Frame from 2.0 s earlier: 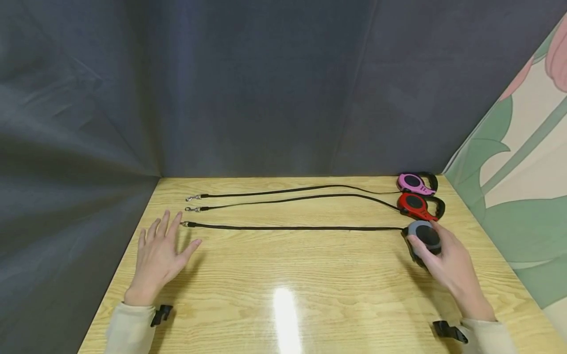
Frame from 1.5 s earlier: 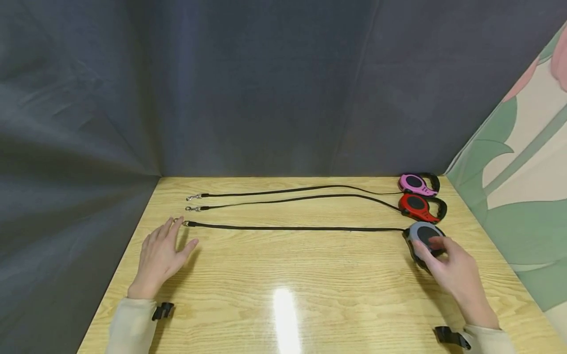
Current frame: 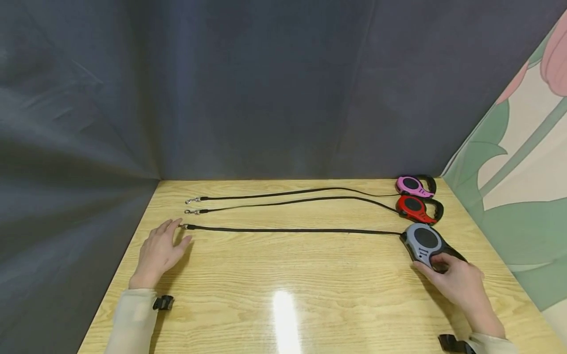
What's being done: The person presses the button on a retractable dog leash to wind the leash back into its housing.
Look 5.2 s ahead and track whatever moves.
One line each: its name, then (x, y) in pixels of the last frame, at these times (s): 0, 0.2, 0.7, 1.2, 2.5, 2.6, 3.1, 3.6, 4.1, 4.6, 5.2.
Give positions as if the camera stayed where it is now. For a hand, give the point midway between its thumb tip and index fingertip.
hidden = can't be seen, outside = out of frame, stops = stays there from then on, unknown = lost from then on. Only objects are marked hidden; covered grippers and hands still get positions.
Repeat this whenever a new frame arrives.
left hand: (191, 228) (190, 230) (192, 229) (195, 230) (190, 231) (190, 231) (190, 236) (185, 241) (184, 244) (184, 243) (181, 234)
right hand: (428, 265) (427, 267) (427, 264) (429, 263) (441, 251) (442, 250) (442, 248) (439, 249) (440, 248) (442, 250) (436, 257)

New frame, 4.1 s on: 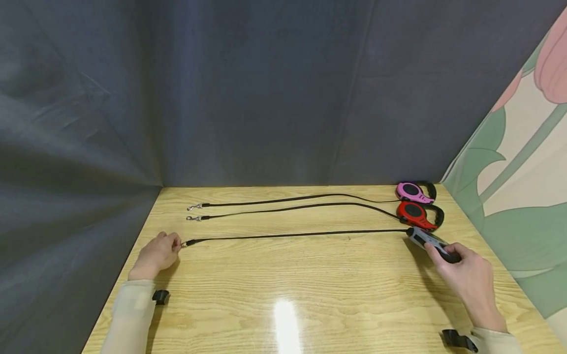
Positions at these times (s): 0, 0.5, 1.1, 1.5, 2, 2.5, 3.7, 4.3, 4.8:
gray retractable dog leash: (431, 242) (432, 244) (430, 245) (432, 244) (435, 248) (435, 250) (425, 251) (423, 250) (418, 251)
left hand: (185, 249) (185, 249) (182, 239) (181, 239) (179, 238) (175, 237) (175, 238) (178, 236) (183, 237)
right hand: (441, 253) (443, 255) (437, 262) (443, 257) (449, 258) (449, 261) (443, 256) (440, 255) (435, 254)

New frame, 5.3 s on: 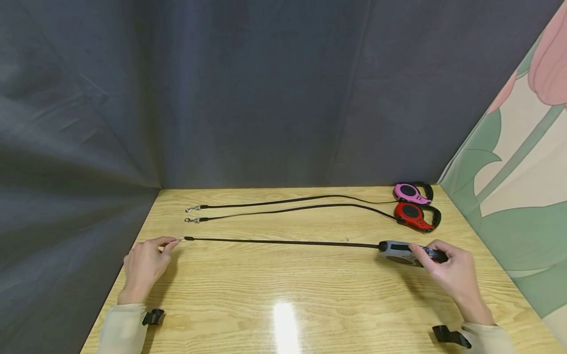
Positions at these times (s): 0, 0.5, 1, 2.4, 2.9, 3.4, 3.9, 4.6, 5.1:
gray retractable dog leash: (408, 253) (401, 252) (395, 252) (378, 253) (372, 254) (365, 255) (359, 253) (350, 252) (340, 251)
left hand: (183, 240) (186, 242) (192, 242) (202, 243) (208, 243) (213, 246) (217, 247) (227, 248) (236, 250)
right hand: (425, 255) (418, 254) (412, 253) (393, 253) (387, 254) (381, 255) (375, 254) (365, 253) (354, 252)

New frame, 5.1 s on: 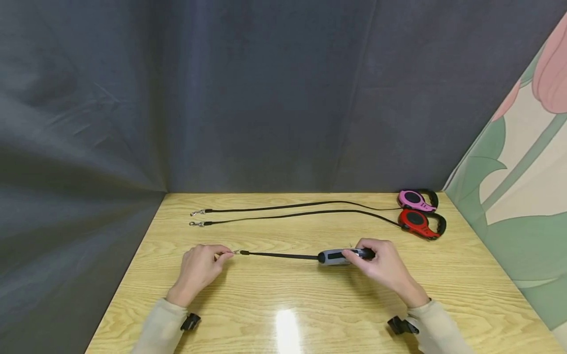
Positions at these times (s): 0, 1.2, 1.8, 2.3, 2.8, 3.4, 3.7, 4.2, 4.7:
gray retractable dog leash: (343, 257) (330, 259) (324, 261) (320, 261) (314, 262) (311, 263) (312, 264) (310, 262) (307, 261)
left hand: (239, 254) (251, 262) (255, 264) (261, 263) (267, 266) (273, 267) (274, 269) (275, 270) (278, 266)
right hand: (357, 258) (343, 262) (337, 264) (332, 266) (326, 267) (324, 268) (324, 267) (326, 259) (328, 252)

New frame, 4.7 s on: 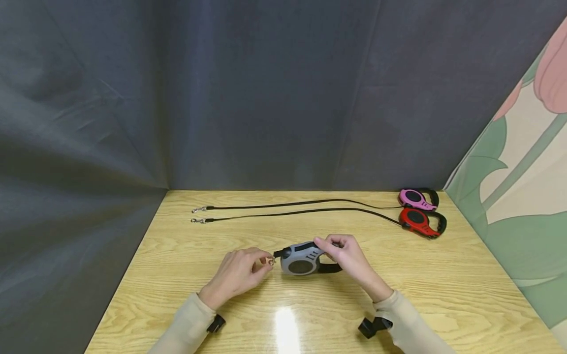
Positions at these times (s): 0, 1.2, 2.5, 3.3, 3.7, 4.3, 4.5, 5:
gray retractable dog leash: (307, 259) (292, 263) (268, 262) stops
left hand: (279, 263) (289, 266) (268, 267) (266, 269) (266, 268) (265, 267) (262, 264) (254, 252)
right hand: (328, 249) (310, 248) (289, 259) (288, 261) (289, 261) (291, 258) (293, 256) (304, 249)

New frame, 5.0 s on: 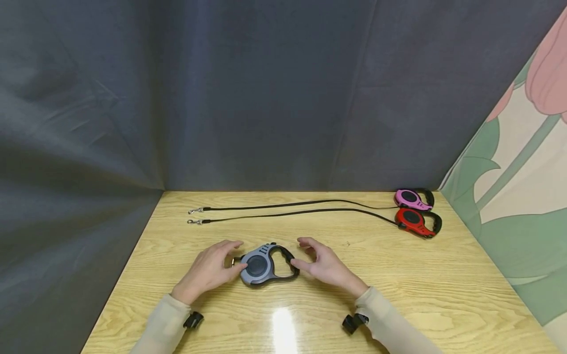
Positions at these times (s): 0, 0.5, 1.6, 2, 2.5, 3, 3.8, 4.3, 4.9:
left hand: (251, 253) (243, 249) (234, 245) (228, 242) (209, 230) (206, 233) (203, 230) stops
right hand: (301, 250) (319, 244) (349, 234) (359, 230) (369, 229) (380, 228) (400, 225) (417, 228) (421, 234)

